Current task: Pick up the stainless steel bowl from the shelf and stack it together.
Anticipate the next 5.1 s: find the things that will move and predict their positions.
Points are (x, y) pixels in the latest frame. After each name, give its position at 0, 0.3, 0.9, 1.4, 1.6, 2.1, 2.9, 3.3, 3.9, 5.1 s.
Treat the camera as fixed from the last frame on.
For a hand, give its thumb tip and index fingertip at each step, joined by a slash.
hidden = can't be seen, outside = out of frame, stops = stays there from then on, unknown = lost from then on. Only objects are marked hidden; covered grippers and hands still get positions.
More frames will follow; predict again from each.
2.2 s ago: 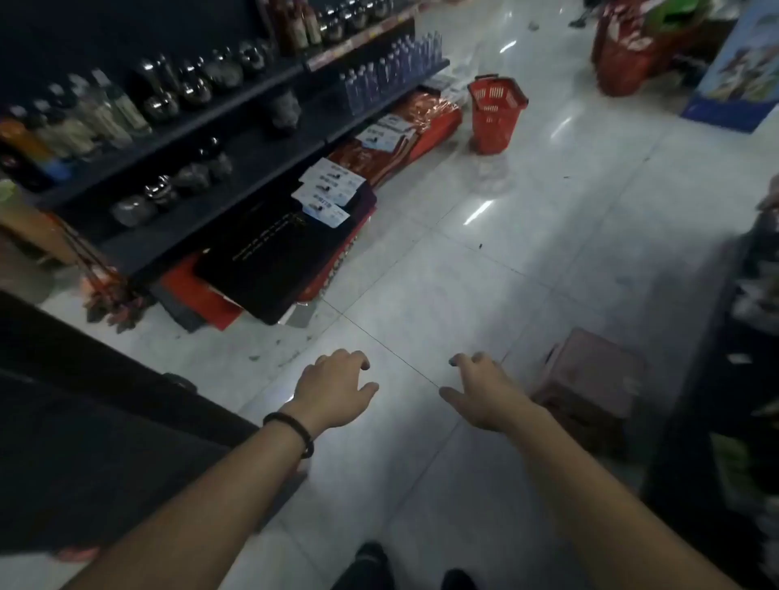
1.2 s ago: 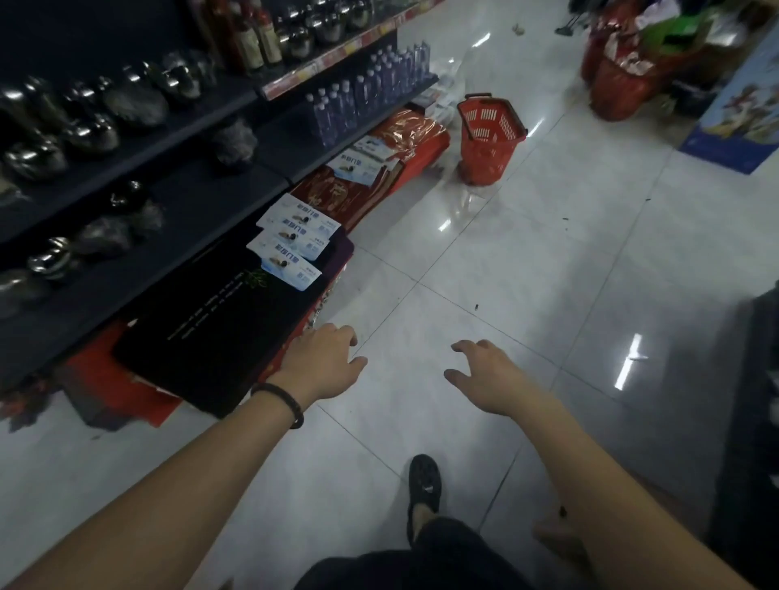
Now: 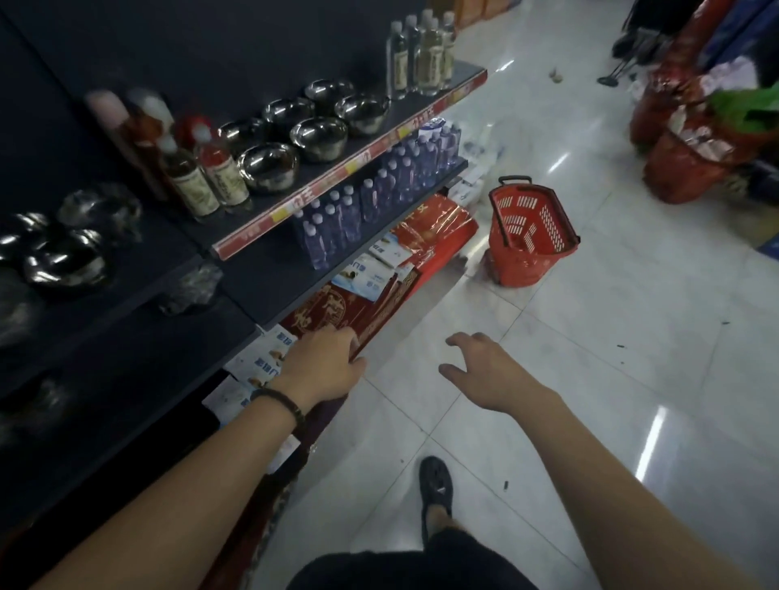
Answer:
stainless steel bowl: (363, 112) (363, 112) (363, 112) (363, 112) (363, 112) (370, 101) (230, 161) (102, 199) outside outside
left hand: (367, 360)/(354, 350) (384, 265)/(369, 260) (349, 167)/(340, 171) (351, 118)/(348, 121) (356, 108)/(351, 112) (352, 105)/(348, 111) (188, 158)/(184, 154) (36, 185)/(38, 184) outside outside
right hand: (443, 365)/(453, 340) (447, 271)/(453, 253) (395, 166)/(397, 161) (388, 109)/(394, 109) (382, 101)/(395, 112) (390, 95)/(391, 101) (263, 122)/(256, 128) (109, 131)/(107, 124) outside outside

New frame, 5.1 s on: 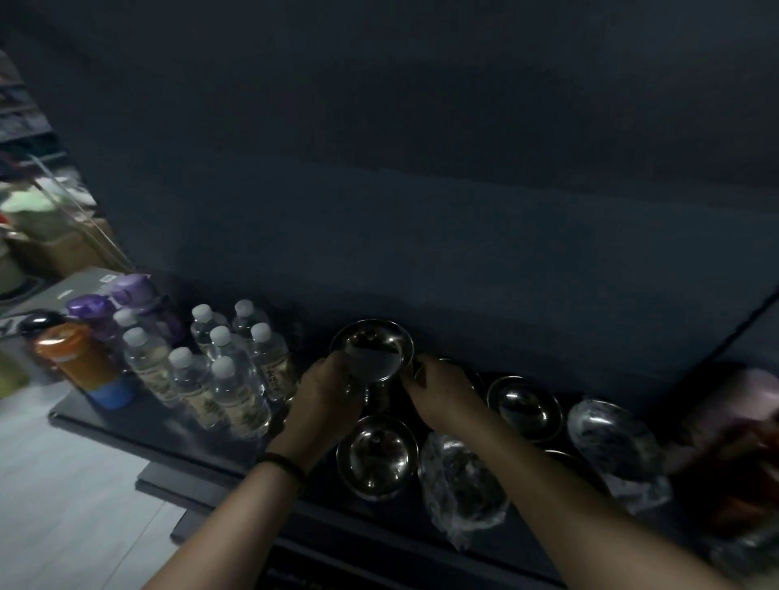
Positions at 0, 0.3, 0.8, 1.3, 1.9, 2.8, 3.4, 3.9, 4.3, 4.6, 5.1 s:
stainless steel bowl: outside outside outside outside outside outside (517, 392) (388, 334) (373, 345) (371, 344) (372, 337)
left hand: (360, 381)/(359, 365) (469, 426)/(470, 415) outside outside outside outside (495, 413)/(501, 392) (359, 339)/(356, 354) (351, 351)/(345, 362) (355, 358)/(340, 357) (656, 523)/(657, 492)
right hand: (404, 377)/(410, 373) (508, 451)/(500, 422) outside outside outside outside (580, 435)/(589, 414) (424, 360)/(420, 361) (393, 357)/(392, 354) (403, 371)/(402, 357) (684, 575)/(673, 540)

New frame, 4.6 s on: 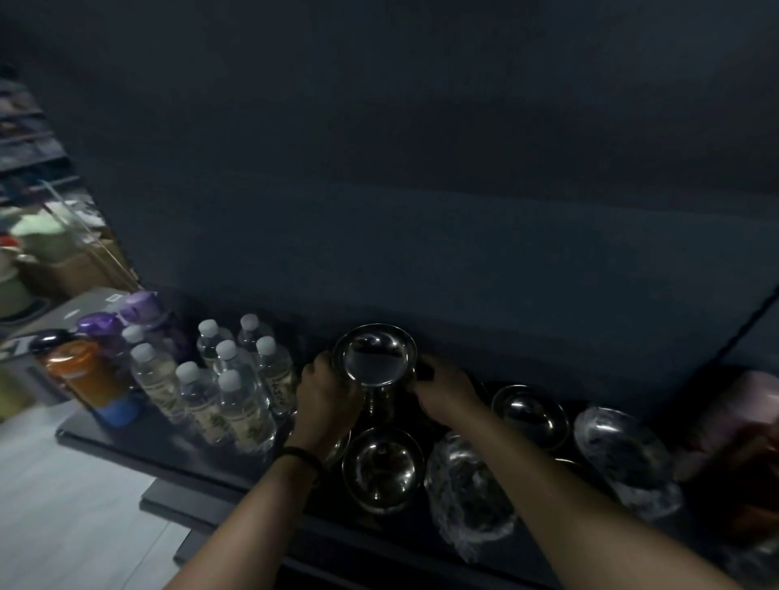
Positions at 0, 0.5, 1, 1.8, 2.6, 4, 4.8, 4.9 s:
stainless steel bowl: outside outside outside outside outside (375, 349) (372, 343) (372, 343)
left hand: (359, 369)/(345, 368) (665, 526)/(665, 494) outside outside outside (346, 345)/(337, 377) (488, 417)/(492, 401) (574, 445)/(576, 430)
right hand: (407, 380)/(406, 367) (697, 581)/(684, 545) outside outside outside (404, 352)/(404, 361) (540, 438)/(536, 408) (629, 478)/(619, 444)

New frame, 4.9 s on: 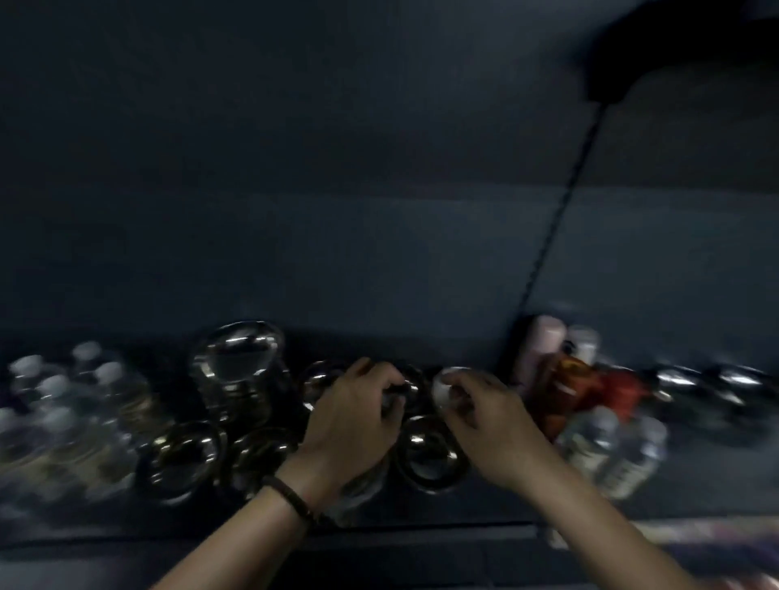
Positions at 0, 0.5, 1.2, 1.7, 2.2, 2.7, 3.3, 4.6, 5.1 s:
stainless steel bowl: (682, 389) (682, 389) (644, 398) (714, 469) (737, 474) outside (459, 348) (234, 344) (240, 344)
left hand: (400, 395)/(401, 383) (704, 452)/(701, 439) (736, 467)/(718, 452) (747, 494)/(669, 456) (716, 494)/(685, 471) (761, 425)/(751, 394) (434, 375)/(420, 342) (211, 363)/(211, 372) (374, 405)/(377, 390)
right hand: (443, 411)/(436, 387) (737, 468)/(731, 448) (674, 447)/(665, 432) (735, 521)/(733, 489) (774, 513)/(767, 490) outside (503, 389)/(509, 345) (243, 366)/(259, 347) (400, 410)/(394, 383)

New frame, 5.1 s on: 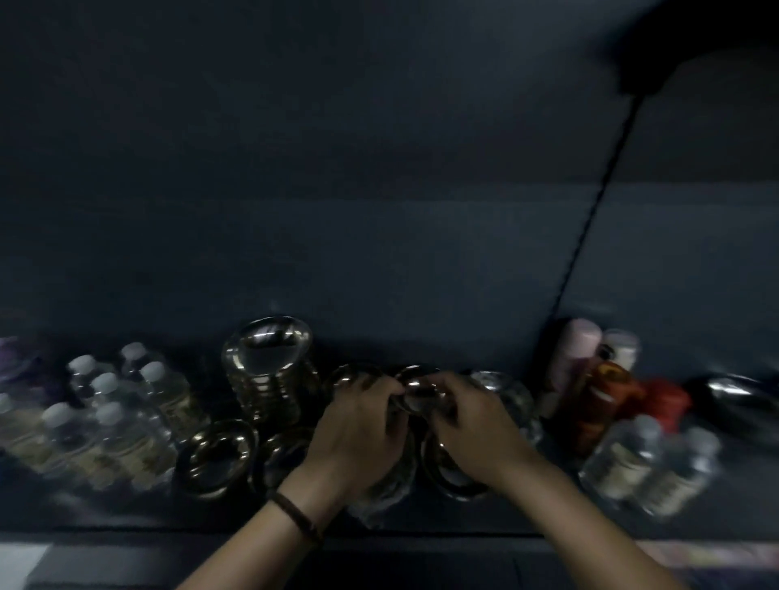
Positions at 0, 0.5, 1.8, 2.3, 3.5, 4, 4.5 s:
stainless steel bowl: (738, 401) (738, 401) outside outside (421, 335) (277, 321) (269, 340)
left hand: (402, 407)/(405, 392) (765, 479)/(746, 462) outside outside (400, 360)/(375, 325) (244, 337)/(240, 313) (240, 350)/(234, 336)
right hand: (429, 413)/(422, 385) outside outside outside (469, 382)/(476, 331) (295, 348)/(305, 324) (288, 357)/(298, 338)

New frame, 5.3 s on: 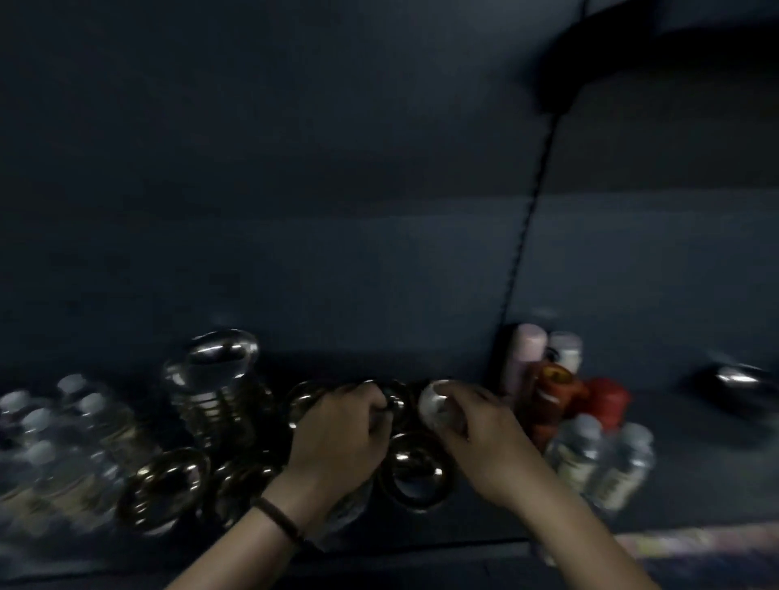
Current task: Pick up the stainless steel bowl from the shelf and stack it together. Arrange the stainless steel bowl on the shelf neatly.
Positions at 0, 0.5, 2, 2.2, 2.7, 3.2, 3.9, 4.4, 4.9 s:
stainless steel bowl: (745, 387) (745, 387) outside outside (668, 369) (365, 347) (201, 346) (199, 355) (197, 358)
left hand: (391, 410)/(383, 403) (751, 445)/(729, 430) outside/(751, 444) (778, 445)/(756, 433) (656, 389)/(639, 353) (327, 371)/(309, 337) (168, 360)/(173, 371) (169, 368)/(165, 381) (356, 505)/(357, 493)
right hand: (437, 425)/(432, 392) outside outside outside (714, 440)/(757, 377) (391, 407)/(418, 347) (216, 374)/(232, 345) (224, 382)/(253, 348) (452, 525)/(453, 503)

